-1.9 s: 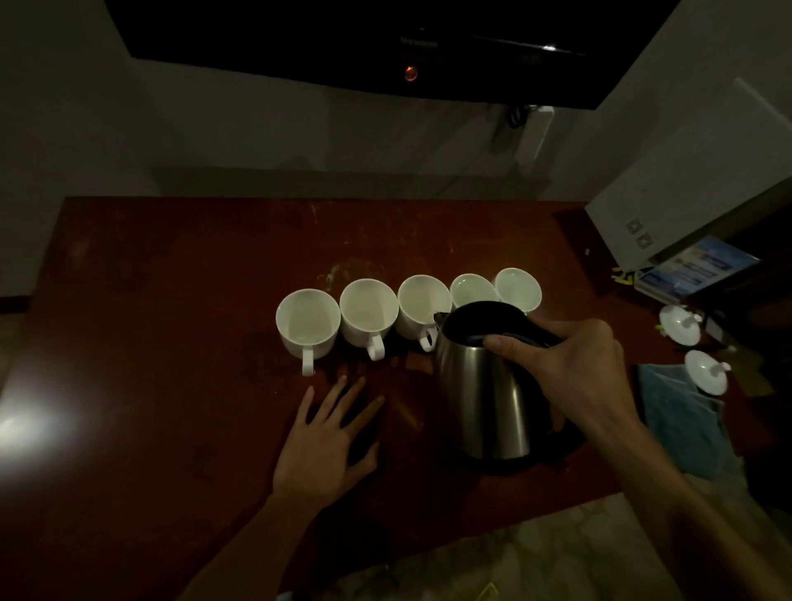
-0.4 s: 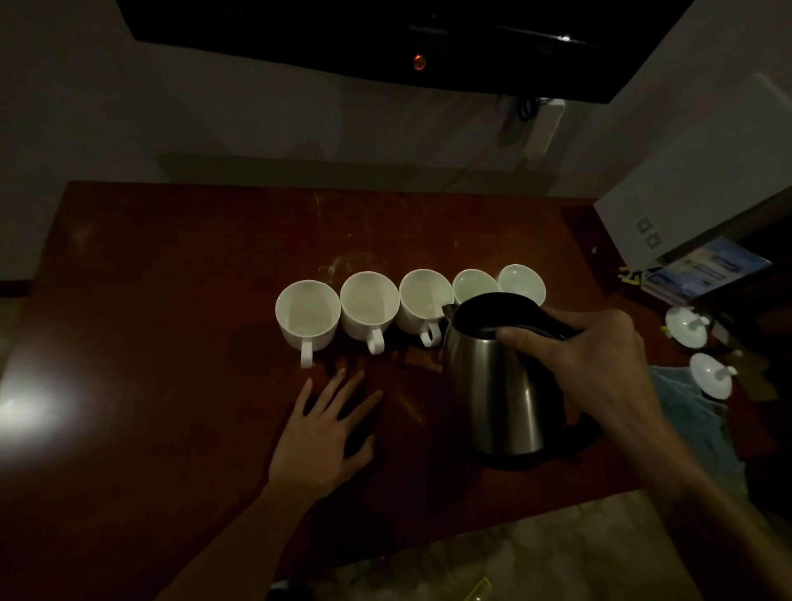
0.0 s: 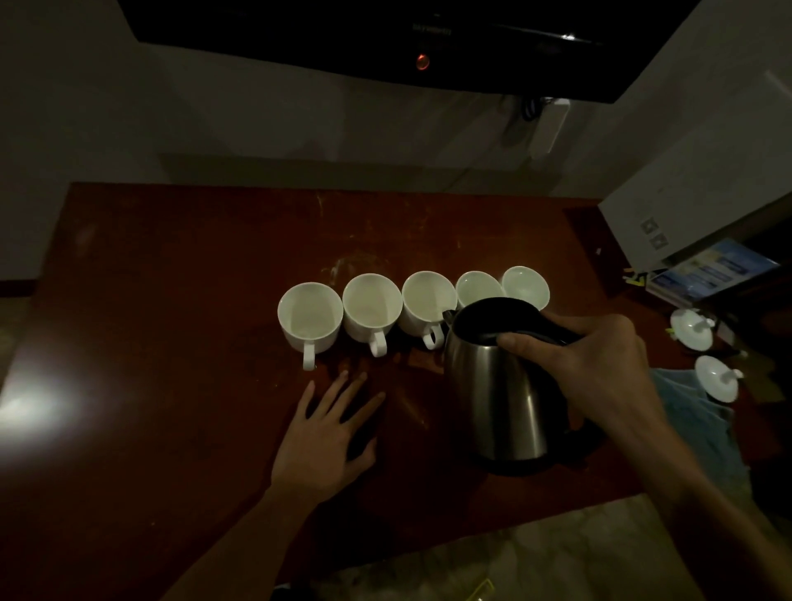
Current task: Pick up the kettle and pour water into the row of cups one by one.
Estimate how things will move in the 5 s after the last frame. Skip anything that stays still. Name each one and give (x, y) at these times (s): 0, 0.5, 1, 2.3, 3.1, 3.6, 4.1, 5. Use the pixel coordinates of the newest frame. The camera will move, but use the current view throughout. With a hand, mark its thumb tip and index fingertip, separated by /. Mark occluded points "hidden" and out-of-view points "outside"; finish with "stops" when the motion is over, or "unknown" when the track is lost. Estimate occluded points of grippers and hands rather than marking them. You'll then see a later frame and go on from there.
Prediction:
right hand: (507, 341)/(524, 309) (502, 343)/(520, 314) (501, 344)/(518, 316) (502, 340)/(516, 309) (501, 337)/(513, 308) (500, 334)/(516, 305) (497, 330)/(517, 306) (503, 326)/(514, 307)

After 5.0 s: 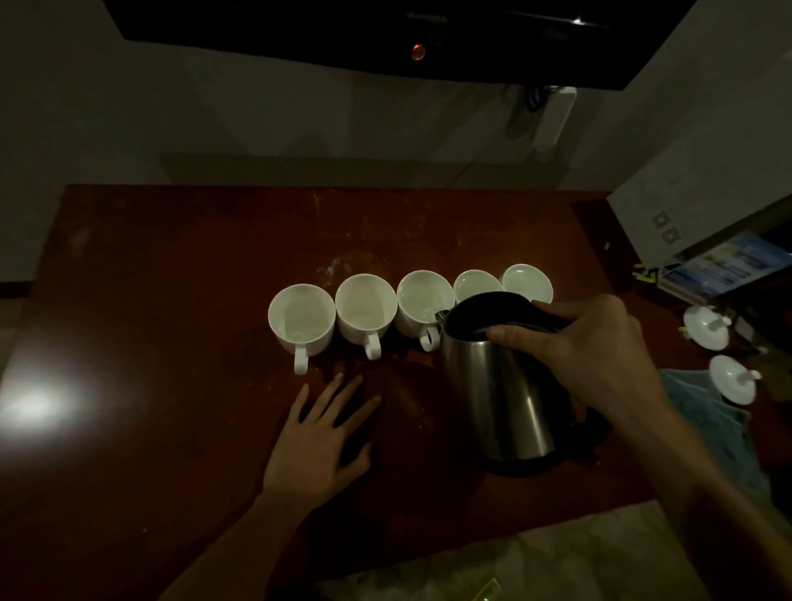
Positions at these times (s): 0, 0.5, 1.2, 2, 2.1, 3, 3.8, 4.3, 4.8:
stainless steel kettle with black lid and handle: (507, 383) (508, 382) (508, 380) (507, 378) (508, 378) (509, 379) (508, 377) (509, 380) (454, 429)
left hand: (370, 444)/(374, 393) (371, 444)/(375, 393) (369, 443)/(375, 393) (370, 442)/(375, 391) (371, 443)/(375, 391) (370, 443)/(376, 393) (369, 442)/(375, 393) (369, 442)/(374, 393) (347, 448)/(352, 399)
right hand: (494, 333)/(511, 309) (494, 335)/(514, 304) (493, 331)/(510, 303) (494, 331)/(511, 304) (493, 329)/(510, 302) (492, 329)/(514, 301) (497, 329)/(514, 299) (523, 351)/(548, 309) (462, 397)/(497, 340)

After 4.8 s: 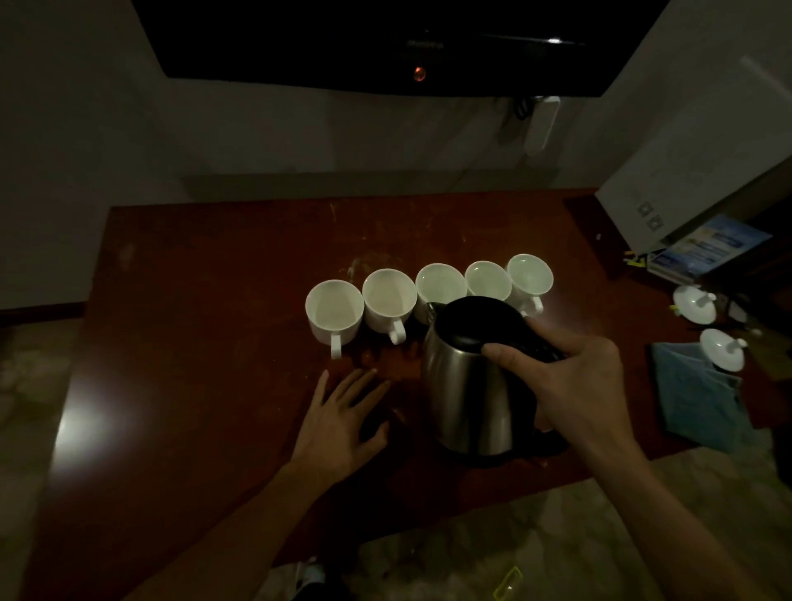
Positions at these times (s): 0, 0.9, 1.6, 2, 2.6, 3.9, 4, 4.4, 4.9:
stainless steel kettle with black lid and handle: (483, 380) (448, 365) (449, 350) (449, 348) (455, 352) (450, 348) stops
left hand: (382, 423)/(382, 381) (325, 431)/(324, 380) stops
right hand: (489, 349)/(511, 309) (433, 316)/(469, 291) (430, 297)/(459, 282) (428, 298)/(459, 281) (429, 299)/(460, 280) (424, 293)/(451, 280) (422, 294)/(452, 280) (417, 284)/(450, 276) (415, 287)/(447, 277)

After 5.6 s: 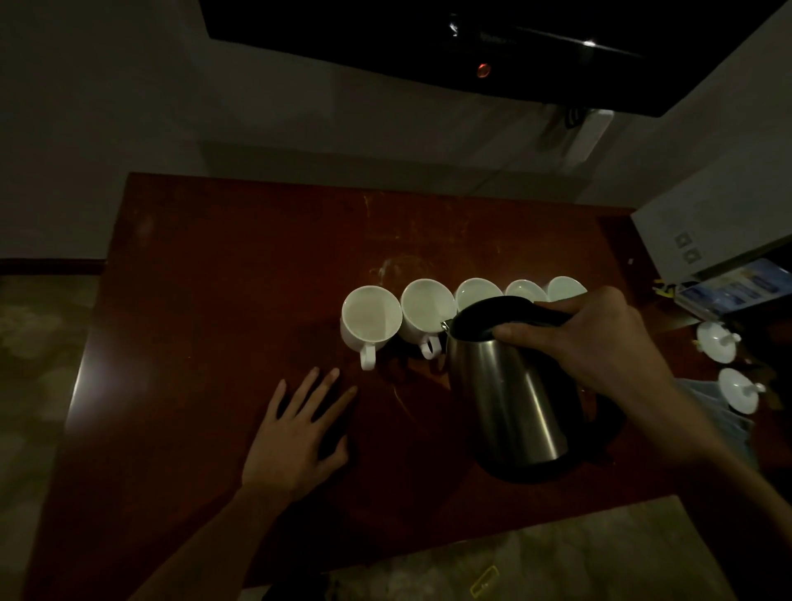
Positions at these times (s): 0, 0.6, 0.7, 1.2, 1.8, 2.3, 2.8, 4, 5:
right hand: (499, 330)/(511, 311) (496, 330)/(514, 311) (496, 330)/(516, 313) (492, 329)/(513, 315) (498, 326)/(515, 307) (494, 324)/(514, 305) (501, 325)/(516, 306) (493, 327)/(519, 312) (482, 323)/(513, 305)

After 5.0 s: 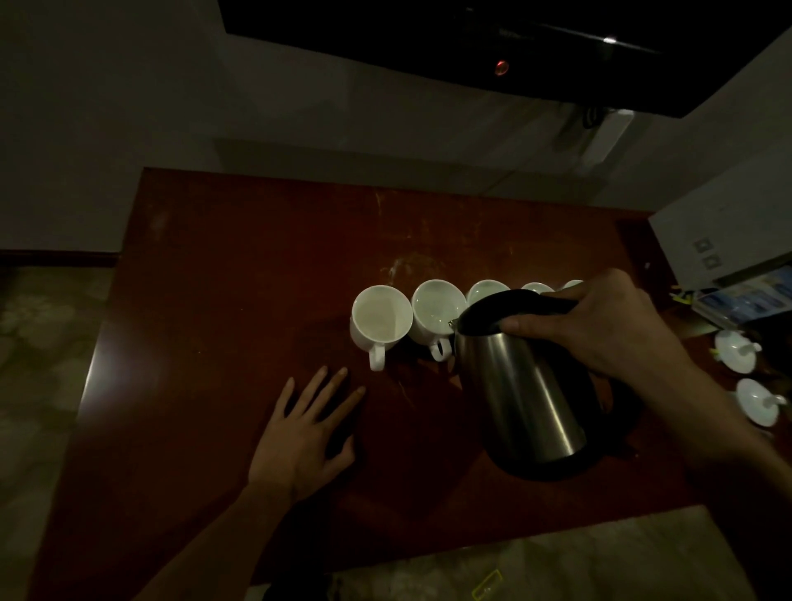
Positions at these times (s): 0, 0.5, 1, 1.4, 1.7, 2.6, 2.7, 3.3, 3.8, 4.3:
stainless steel kettle with black lid and handle: (528, 384) (527, 385) (528, 379) (524, 375) (526, 377) (515, 377) (509, 377) (501, 444) (471, 446) (440, 420)
left hand: (352, 439)/(357, 386) (353, 438)/(356, 385) (352, 439)/(357, 386) (352, 439)/(357, 387) (352, 438)/(357, 385) (353, 438)/(358, 386) (353, 437)/(358, 385) (345, 455)/(349, 388) (310, 430)/(324, 370) (297, 424)/(314, 371)
right hand: (497, 327)/(528, 309) (498, 330)/(533, 318) (496, 326)/(529, 306) (488, 321)/(520, 311) (494, 321)/(521, 308) (509, 331)/(528, 304) (513, 338)/(536, 303) (495, 387)/(532, 338) (439, 376)/(485, 349) (401, 345)/(451, 332)

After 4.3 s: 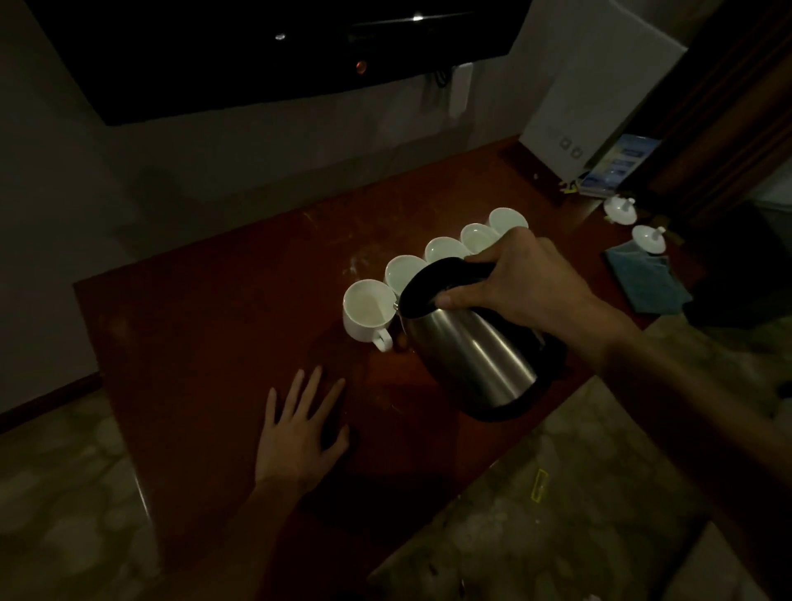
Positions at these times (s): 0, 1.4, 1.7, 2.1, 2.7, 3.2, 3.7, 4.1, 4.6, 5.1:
stainless steel kettle with black lid and handle: (471, 338) (457, 334) (452, 334) (450, 333) (456, 333) (460, 331) (457, 328) (453, 325) stops
right hand: (426, 298)/(443, 280) (413, 297)/(449, 278) (402, 302)/(444, 282) (402, 303)/(448, 284) (405, 301)/(442, 276) (411, 298)/(449, 279) (408, 301)/(441, 276) (401, 294)/(434, 273) (398, 296)/(425, 272) (401, 295)/(432, 274)

